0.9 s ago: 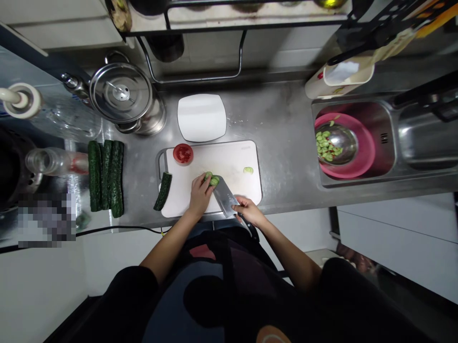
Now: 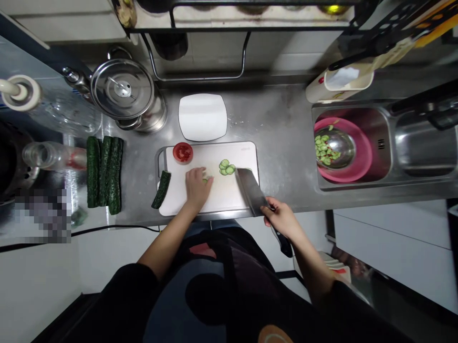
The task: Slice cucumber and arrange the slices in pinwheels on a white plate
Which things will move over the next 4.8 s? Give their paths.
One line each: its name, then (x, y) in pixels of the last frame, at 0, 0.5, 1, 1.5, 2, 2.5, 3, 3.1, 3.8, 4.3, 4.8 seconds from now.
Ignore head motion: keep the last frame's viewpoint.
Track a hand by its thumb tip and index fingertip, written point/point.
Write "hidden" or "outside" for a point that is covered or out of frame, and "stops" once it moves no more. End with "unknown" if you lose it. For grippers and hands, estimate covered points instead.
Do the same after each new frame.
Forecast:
kitchen knife with black handle: (256, 198) (223, 193) (219, 190) (213, 196) (210, 196) (211, 197) (209, 197) (209, 196) (225, 200) (229, 198) (231, 196)
cucumber slice: (206, 178) (204, 183) (198, 182) (198, 182) (198, 182) (198, 182) (198, 181) (198, 182) (190, 175) (186, 173) (186, 173)
left hand: (212, 177)/(209, 171) (202, 183)/(201, 183) (194, 184)/(194, 182) (197, 186)/(197, 182) (196, 186)/(197, 181) (196, 186)/(197, 181) (196, 186)/(197, 182) (196, 186)/(197, 182) (188, 174)/(189, 176) (223, 165)/(223, 163) (208, 175)/(207, 174)
right hand: (261, 207)/(261, 209) (235, 206)/(229, 204) (231, 205)/(224, 197) (228, 210)/(219, 203) (226, 211)/(216, 205) (225, 211)/(215, 204) (222, 208)/(214, 204) (224, 210)/(216, 204) (243, 222)/(232, 212) (245, 220)/(236, 211) (245, 218)/(237, 209)

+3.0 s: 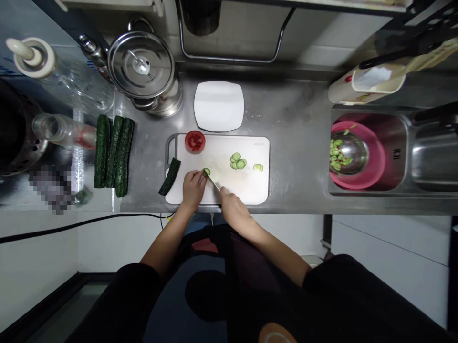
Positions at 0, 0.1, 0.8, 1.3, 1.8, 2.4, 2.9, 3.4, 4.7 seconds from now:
kitchen knife with black handle: (217, 188) (217, 187) (233, 193) (237, 191) (239, 190) (233, 188) (225, 189) (224, 188) (236, 193)
cucumber slice: (207, 171) (207, 172) (199, 164) (196, 162) (196, 162) (196, 162) (196, 162) (196, 162) hidden
cucumber slice: hidden hidden hidden hidden (220, 164) (214, 172) (214, 173) (214, 173) (206, 168)
left hand: (204, 177)/(205, 172) (204, 177)/(205, 172) (197, 162)/(198, 165) (233, 157)/(233, 155) (218, 166)/(217, 164) (210, 175)/(210, 173) (211, 177)/(213, 173) (211, 177)/(213, 173) (205, 166)/(206, 165)
right hand: (230, 200)/(222, 196) (232, 202)/(223, 196) (250, 216)/(238, 205) (251, 214)/(242, 205) (252, 212)/(244, 203) (245, 211)/(237, 198) (239, 209)/(228, 200) (237, 209)/(227, 200) (251, 219)/(241, 208)

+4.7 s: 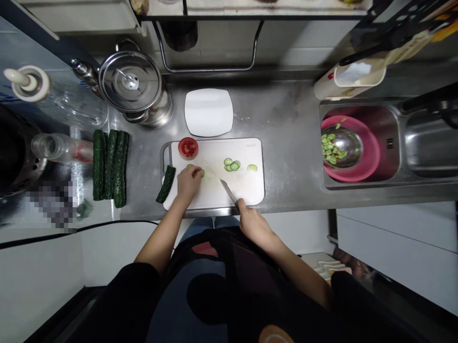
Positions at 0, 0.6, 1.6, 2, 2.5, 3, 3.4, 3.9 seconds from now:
kitchen knife with black handle: (232, 195) (232, 194) (229, 190) (228, 190) (228, 190) (221, 190) stops
cucumber slice: (201, 173) (190, 168) stops
left hand: (199, 172)/(201, 171) (223, 162)/(225, 158) (205, 175)/(208, 171) (208, 180)/(209, 179) stops
right hand: (248, 220)/(238, 210) (249, 218)/(239, 208) (243, 212)/(234, 202) (242, 213)/(233, 202) (241, 212)/(232, 201) (234, 209)/(225, 201) stops

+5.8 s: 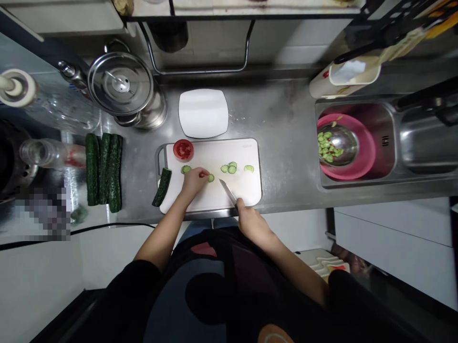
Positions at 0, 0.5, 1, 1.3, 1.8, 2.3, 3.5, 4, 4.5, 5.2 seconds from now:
kitchen knife with black handle: (230, 194) (223, 192) (219, 194) (219, 194) (219, 194) (229, 197) (233, 193) (232, 194) (228, 192) (222, 191)
cucumber slice: (211, 177) (209, 180) (208, 180) (208, 180) (208, 179) (210, 182) (186, 170) stops
cucumber slice: (224, 169) (224, 169) (224, 169) (224, 169) (224, 169) (224, 169) (219, 171) (212, 178) stops
left hand: (208, 177)/(210, 175) (204, 184)/(207, 180) (206, 185)/(207, 180) (205, 185)/(207, 180) (205, 183)/(207, 178) (205, 180)/(208, 181) (217, 172)/(220, 172) (208, 174)/(216, 175) (208, 184)/(209, 178) (208, 183)/(209, 177)
right hand: (246, 219)/(236, 209) (240, 214)/(229, 204) (234, 211)/(224, 204) (234, 211)/(223, 203) (234, 214)/(225, 207) (246, 223)/(235, 212) (250, 218)/(240, 208) (247, 216)/(237, 206) (241, 214)/(233, 202) (237, 211)/(228, 203)

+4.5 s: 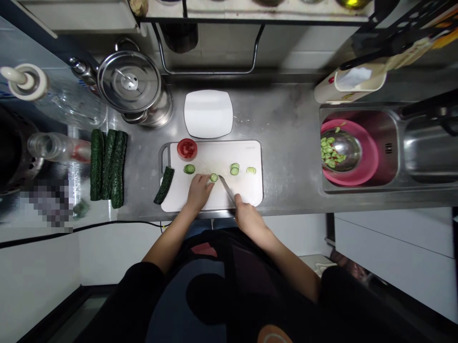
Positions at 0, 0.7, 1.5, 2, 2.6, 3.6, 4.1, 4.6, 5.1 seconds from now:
cucumber slice: (214, 177) (214, 178) (213, 178) (214, 177) (192, 170) stops
left hand: (210, 184)/(211, 178) (210, 182)/(212, 177) (210, 183)/(212, 177) (212, 178)/(213, 177) (188, 167)/(192, 165) (208, 177)/(210, 173) (206, 182)/(207, 183) (207, 181)/(207, 181) (210, 184)/(213, 182)
right hand: (242, 215)/(234, 203) (238, 211)/(229, 204) (235, 210)/(226, 202) (246, 224)/(235, 213) (246, 221)/(236, 210) (248, 220)/(239, 209) (245, 217)/(236, 206) (240, 216)/(230, 203) (236, 211)/(226, 203)

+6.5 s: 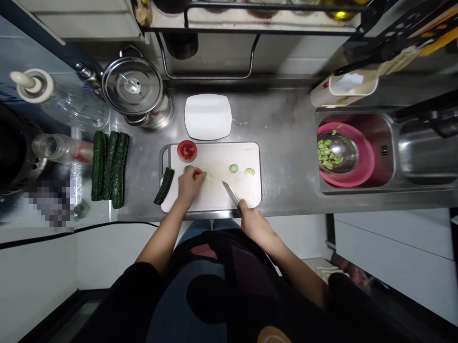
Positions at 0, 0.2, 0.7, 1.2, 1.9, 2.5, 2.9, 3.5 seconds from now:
kitchen knife with black handle: (233, 195) (231, 195) (234, 196) (235, 195) (229, 192) (222, 193) stops
cucumber slice: (203, 175) (192, 171) stops
cucumber slice: hidden hidden hidden (228, 167) (212, 179) stops
left hand: (203, 174)/(201, 174) (189, 170)/(190, 169) (232, 169)/(235, 164) (226, 169)/(229, 169) (209, 184)/(207, 181) (208, 184)/(210, 178) stops
right hand: (250, 220)/(239, 209) (248, 219)/(238, 208) (249, 219)/(239, 208) (250, 220)/(241, 209) (242, 213)/(234, 202) (236, 215)/(227, 205) (234, 215)/(225, 203) (232, 214)/(223, 205)

